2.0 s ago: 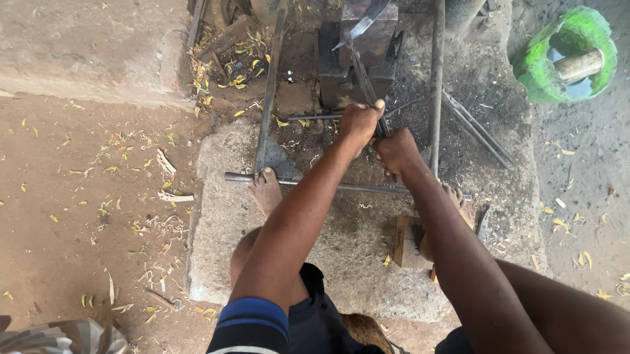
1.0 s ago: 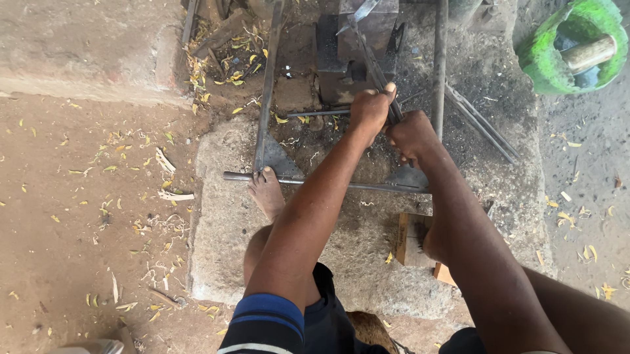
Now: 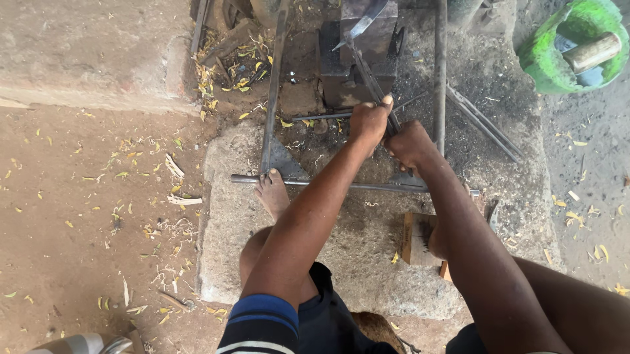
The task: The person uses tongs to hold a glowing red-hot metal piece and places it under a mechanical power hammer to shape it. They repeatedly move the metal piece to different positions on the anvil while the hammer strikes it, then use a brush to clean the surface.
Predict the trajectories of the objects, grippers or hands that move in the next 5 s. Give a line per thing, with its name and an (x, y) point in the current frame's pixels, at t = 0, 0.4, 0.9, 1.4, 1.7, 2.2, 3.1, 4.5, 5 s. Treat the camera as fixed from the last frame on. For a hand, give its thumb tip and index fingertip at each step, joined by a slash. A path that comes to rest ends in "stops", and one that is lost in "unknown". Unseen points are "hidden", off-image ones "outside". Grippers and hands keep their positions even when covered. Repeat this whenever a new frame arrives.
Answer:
long iron tongs: (370, 82) (368, 81) (371, 84) (370, 88) (367, 94) (385, 120) (465, 137) (473, 73) (478, 75)
grey curved sickle blade: (368, 19) (370, 16) (383, 12) (391, 14) (389, 18) (409, 17) (469, 72) (492, 68) (492, 68)
left hand: (390, 102)/(390, 117) (389, 102)/(387, 117) (389, 103)/(385, 120) (386, 106)/(382, 120) (382, 113)/(382, 126) (355, 156)/(351, 137) (267, 172)/(260, 171) (259, 171)/(245, 186) (263, 175)/(253, 182)
right hand: (387, 144)/(393, 153) (386, 146)/(392, 153) (383, 147)/(388, 156) (378, 149)/(383, 158) (374, 154)/(378, 165) (384, 172)/(386, 181) (464, 155)/(463, 152) (469, 87)/(467, 82) (473, 87)/(466, 84)

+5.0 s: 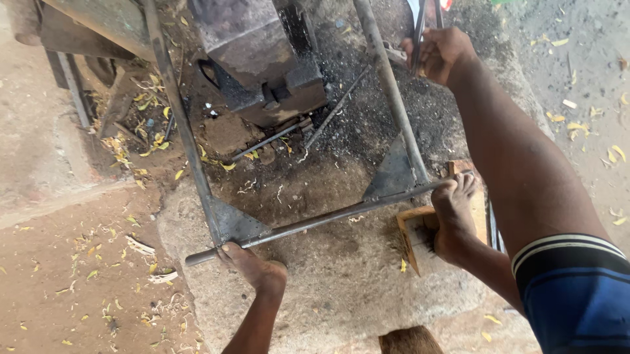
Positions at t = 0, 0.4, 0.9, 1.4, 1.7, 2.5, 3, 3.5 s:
long iron tongs: (427, 22) (455, 58) (370, 104) (363, 43) (377, 50) (354, 71) (352, 61) (343, 59)
red-hot curved sickle blade: (446, 4) (491, 5) (367, 30) outside outside outside outside outside
left hand: (225, 241)/(223, 241) (270, 201)/(264, 199) (287, 170)/(285, 165) (309, 232)/(313, 218) (398, 263)/(388, 253) (415, 231)/(404, 222) (406, 227)/(397, 218) (392, 183)/(381, 169)
right hand: (426, 40)/(417, 37) (443, 68)/(431, 73) (399, 150)/(389, 131) (369, 76)/(378, 74) (392, 112)/(391, 81) (381, 123)/(376, 100) (364, 112)/(383, 92) (350, 112)/(346, 109)

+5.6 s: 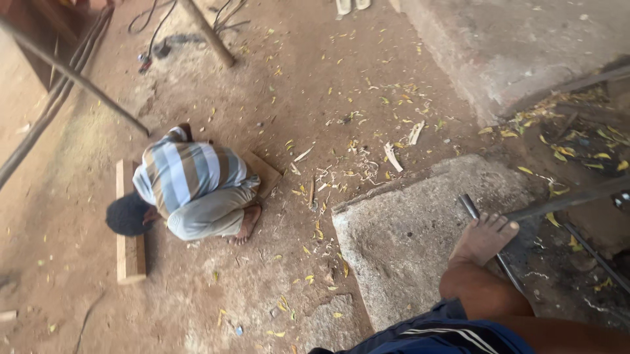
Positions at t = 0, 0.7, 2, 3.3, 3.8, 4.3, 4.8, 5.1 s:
right hand: (613, 251)/(605, 255) outside outside outside outside outside outside outside

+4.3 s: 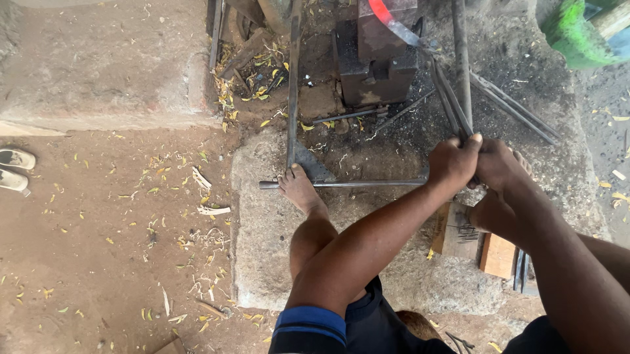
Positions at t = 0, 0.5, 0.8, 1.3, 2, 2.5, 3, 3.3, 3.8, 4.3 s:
long iron tongs: (450, 101) (441, 85) (430, 80) (423, 71) (436, 79) (445, 82) (455, 82) (460, 83) (472, 88) (484, 101)
left hand: (477, 138)/(474, 154) (465, 120)/(463, 135) (452, 110)/(452, 127) (441, 102)/(441, 116) (457, 109)/(458, 125) (472, 114)/(469, 130) (482, 115)/(480, 132) (490, 115)/(487, 135) (507, 120)/(502, 138) (522, 134)/(514, 153)
right hand: (463, 156)/(464, 163) (448, 133)/(446, 145) (435, 123)/(434, 138) (426, 116)/(426, 129) (440, 123)/(442, 138) (450, 127)/(451, 139) (465, 129)/(464, 145) (473, 132)/(470, 147) (490, 138)/(485, 149) (502, 151)/(497, 160)

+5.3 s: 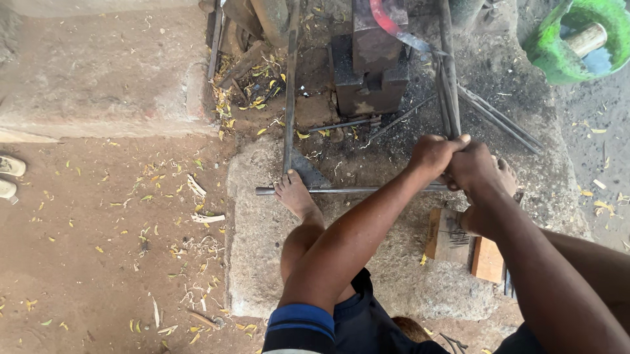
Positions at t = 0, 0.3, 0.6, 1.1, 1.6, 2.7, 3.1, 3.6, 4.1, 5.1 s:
long iron tongs: (447, 103) (437, 97) (434, 91) (424, 84) (412, 74) (411, 62) (416, 69) (425, 88) (442, 97) (459, 124)
red-hot curved sickle blade: (388, 25) (384, 20) (388, 17) (388, 15) (388, 17) (391, 3) (396, 6) (391, 15) (397, 25) (389, 43)
left hand: (465, 139)/(458, 157) (452, 130)/(446, 147) (446, 127)/(441, 144) (435, 119)/(428, 131) (420, 108)/(413, 125) (417, 97)/(416, 109) (419, 110)/(415, 121) (434, 123)/(426, 139) (457, 133)/(449, 143) (487, 160)/(469, 179)
right hand: (448, 153)/(449, 160) (432, 143)/(431, 155) (425, 138)/(424, 148) (414, 131)/(411, 141) (401, 119)/(399, 131) (400, 110)/(400, 115) (401, 119)/(403, 123) (413, 139)/(416, 138) (435, 153)/(436, 156) (470, 182)/(465, 191)

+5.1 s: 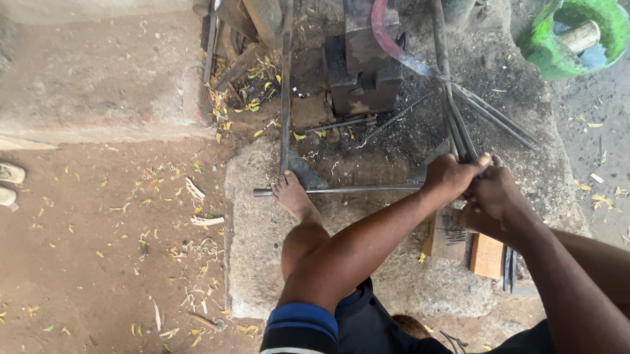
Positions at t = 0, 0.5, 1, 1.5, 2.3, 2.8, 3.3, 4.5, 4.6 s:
long iron tongs: (458, 124) (438, 115) (424, 99) (413, 90) (430, 81) (437, 88) (446, 98) (443, 100) (440, 98)
red-hot curved sickle blade: (387, 42) (388, 41) (380, 27) (379, 28) (376, 22) (372, 28) (373, 39) (390, 29) (386, 26)
left hand: (486, 160)/(468, 178) (456, 146)/(453, 162) (441, 129)/(432, 148) (428, 117)/(421, 134) (454, 110)/(451, 128) (467, 113)/(465, 136) (483, 121)/(476, 143) (464, 134)/(453, 151) (460, 133)/(452, 149)
right hand: (469, 182)/(464, 190) (433, 171)/(435, 177) (414, 153)/(420, 159) (406, 140)/(412, 147) (431, 136)/(436, 145) (446, 142)/(450, 151) (464, 151)/(464, 159) (438, 158)/(440, 165) (433, 156)/(437, 163)

